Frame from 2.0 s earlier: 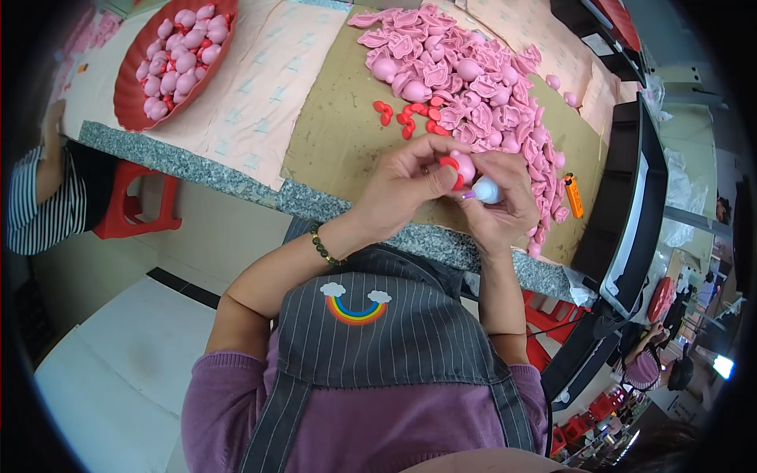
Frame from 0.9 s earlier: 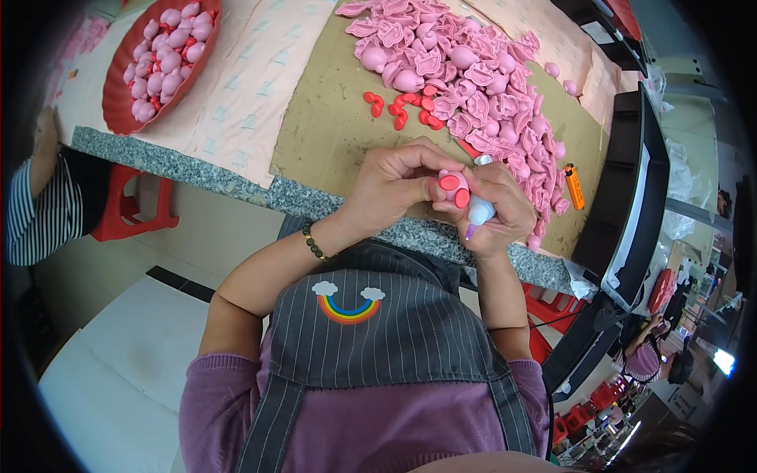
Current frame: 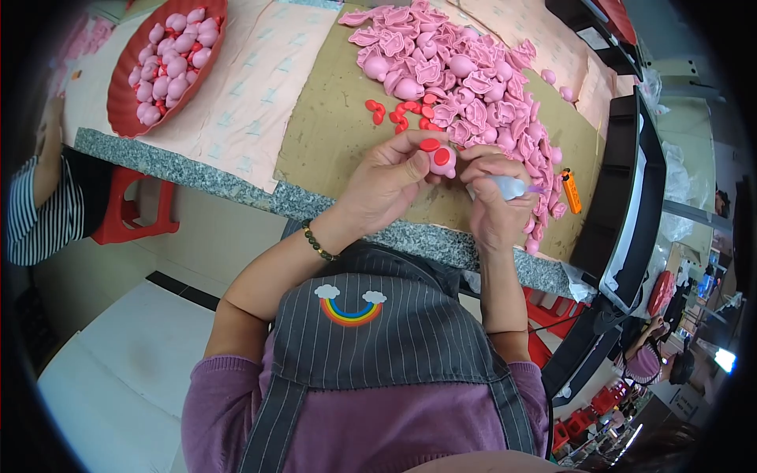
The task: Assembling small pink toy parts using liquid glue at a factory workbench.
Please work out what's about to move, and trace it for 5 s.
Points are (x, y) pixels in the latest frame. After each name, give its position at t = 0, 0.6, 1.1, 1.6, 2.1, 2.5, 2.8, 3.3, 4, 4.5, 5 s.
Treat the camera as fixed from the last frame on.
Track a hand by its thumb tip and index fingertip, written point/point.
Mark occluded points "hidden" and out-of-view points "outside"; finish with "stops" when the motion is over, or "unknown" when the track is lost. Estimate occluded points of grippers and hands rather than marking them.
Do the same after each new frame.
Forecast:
small glue bottle with purple nozzle: (506, 187) (484, 210) (485, 214) (494, 183) (485, 189) (496, 197) (492, 201) (486, 195) (453, 212) stops
round pink toy body with red feet: (440, 158) (443, 187) (442, 189) (446, 169) (448, 172) (453, 182) (451, 182) (446, 177) (424, 192) stops
left hand: (423, 154)/(441, 136) (438, 187)/(443, 172) (439, 190)/(441, 175) (438, 165)/(453, 149) (427, 162)/(449, 158) (440, 185)/(448, 163) (439, 182)/(448, 168) (442, 184)/(448, 160) (425, 198)/(430, 183) stops
right hand: (472, 188)/(482, 163) (438, 195)/(459, 174) (440, 196)/(459, 179) (468, 191)/(472, 164) (440, 196)/(453, 160) (456, 208)/(463, 174) (456, 204)/(465, 180) (442, 191)/(464, 173) (414, 202)/(436, 192) stops

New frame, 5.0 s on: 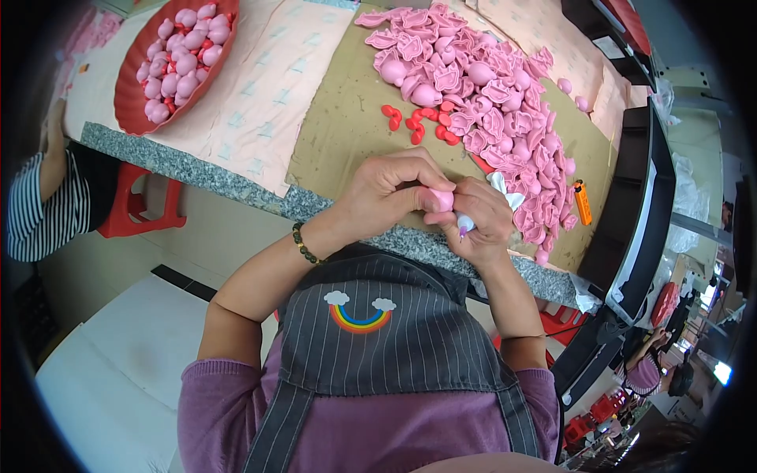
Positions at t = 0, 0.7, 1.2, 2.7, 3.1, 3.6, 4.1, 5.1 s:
small glue bottle with purple nozzle: (465, 222) (476, 197) (474, 199) (482, 193) (498, 191) (488, 206) (484, 199) (429, 157)
round pink toy body with red feet: (439, 200) (443, 184) (445, 193) (449, 189) (423, 162) (449, 188) (446, 182) hidden
left hand: (442, 202)/(443, 193) (433, 196)/(450, 168) (428, 188)/(443, 178) (431, 189)/(446, 175) (426, 175)/(429, 139) (438, 194)/(443, 174) (433, 185)/(439, 169) (393, 81)/(405, 66)
right hand: (426, 214)/(449, 201) (438, 197)/(448, 178) (434, 208)/(445, 190) (440, 200)/(457, 178) (471, 191)/(475, 162) (436, 209)/(453, 169) (441, 197)/(451, 171) (418, 142)/(422, 135)

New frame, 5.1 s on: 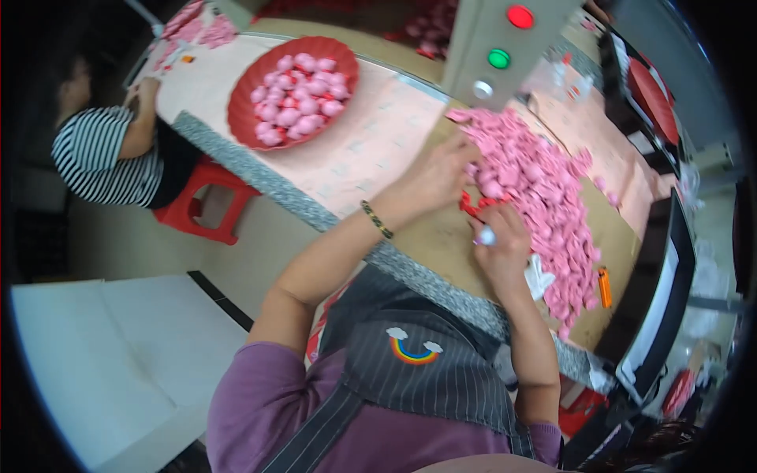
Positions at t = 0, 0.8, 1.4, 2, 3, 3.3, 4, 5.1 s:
small glue bottle with purple nozzle: (486, 235) (529, 235) (531, 238) (529, 245) (518, 251) (517, 253) (517, 247) (516, 245)
red toy feet piece: hidden (497, 230) (492, 225) (493, 221) (488, 220) (487, 222) (487, 223) (476, 229)
left hand: (469, 170)/(480, 160) (465, 214)/(480, 201) (479, 231)/(484, 210) (478, 235)/(484, 213) (479, 231)/(487, 213) (480, 230)/(485, 213) (477, 231)/(481, 217) (474, 234)/(483, 212)
right hand: (479, 222)/(484, 217) (497, 232)/(504, 221) (497, 228)/(503, 221) (495, 231)/(503, 226) (491, 232)/(496, 227) (492, 232)/(496, 226) (489, 237)/(494, 226) (497, 230)/(494, 216)

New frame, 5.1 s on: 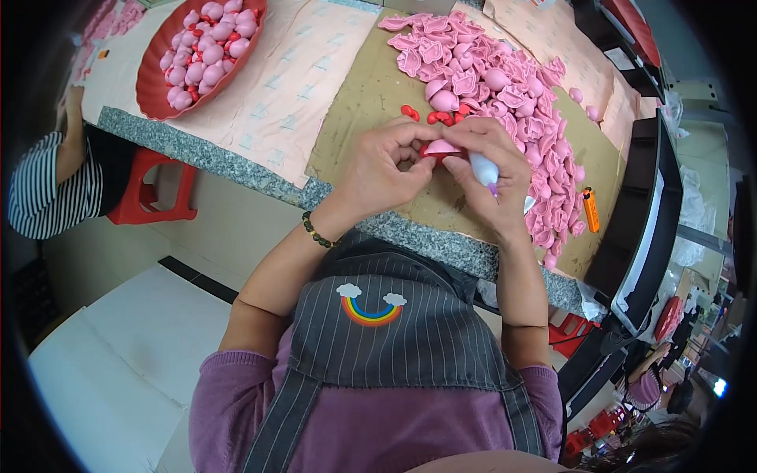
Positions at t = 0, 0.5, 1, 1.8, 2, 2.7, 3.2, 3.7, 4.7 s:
small glue bottle with purple nozzle: (484, 169) (490, 162) (488, 171) (486, 169) (486, 173) (490, 164) (486, 170) (505, 158) (516, 172)
red toy feet piece: (431, 154) (436, 154) (433, 157) (436, 148) (439, 156) (433, 151) (429, 157) (415, 133) (421, 143)
left hand: (429, 159)/(438, 132) (435, 157)/(432, 119) (431, 160)/(432, 118) (430, 157)/(437, 137) (430, 164)/(439, 146) (429, 160)/(434, 145) (431, 168)/(437, 130) (420, 148)/(429, 111) (421, 147)/(435, 126)
right hand: (457, 152)/(450, 135) (455, 154)/(452, 137) (457, 151)/(452, 139) (453, 152)/(454, 138) (455, 151)/(454, 140) (450, 163)/(450, 152) (445, 165)/(446, 157) (465, 150)/(464, 126) (504, 175)/(520, 159)

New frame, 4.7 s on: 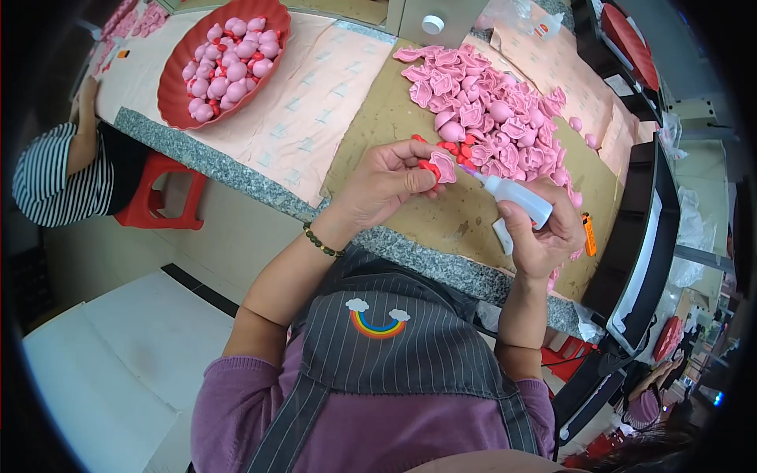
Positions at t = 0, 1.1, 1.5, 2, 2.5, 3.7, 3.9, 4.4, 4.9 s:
pink toy half shell: (442, 167) (447, 174) (447, 174) (447, 173) (448, 174) (445, 171) (444, 170) (438, 160) (433, 153)
left hand: (430, 174)/(443, 154) (434, 182)/(446, 160) (434, 182)/(446, 160) (435, 181)/(446, 161) (434, 182)/(446, 162) (437, 184)/(446, 158) (433, 182)/(443, 156) (428, 170)/(439, 143) (422, 162)/(432, 136)
right hand: (505, 202)/(520, 187) (486, 202)/(505, 189) (487, 206)/(506, 192) (486, 206)/(505, 193) (488, 204)/(504, 189) (489, 201)/(507, 189) (497, 195)/(511, 186) (496, 194)/(508, 187) (490, 198)/(507, 187)

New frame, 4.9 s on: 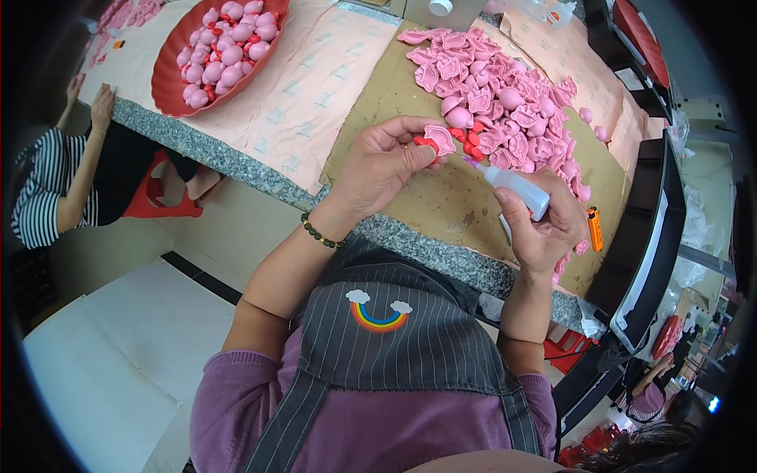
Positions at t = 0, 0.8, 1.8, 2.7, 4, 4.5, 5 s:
small glue bottle with purple nozzle: (517, 192) (511, 194) (516, 198) (613, 178) (585, 177) (611, 132) (628, 160)
pink toy half shell: (439, 140) (443, 144) (449, 151) (444, 156) stops
red toy feet piece: (426, 145) (429, 150) (436, 158) (430, 158) stops
pink toy half shell: hidden hidden hidden hidden (572, 171) (477, 203) (477, 203)
left hand: (427, 149)/(438, 122) (432, 157)/(442, 127) (438, 169)/(447, 135) (431, 167)/(441, 139) stops
right hand: (499, 190)/(516, 179) (496, 190)/(512, 182) (499, 201)/(517, 190) (587, 151)/(595, 155) (583, 175)/(575, 162) (598, 126)/(606, 133) (618, 158)/(616, 138)

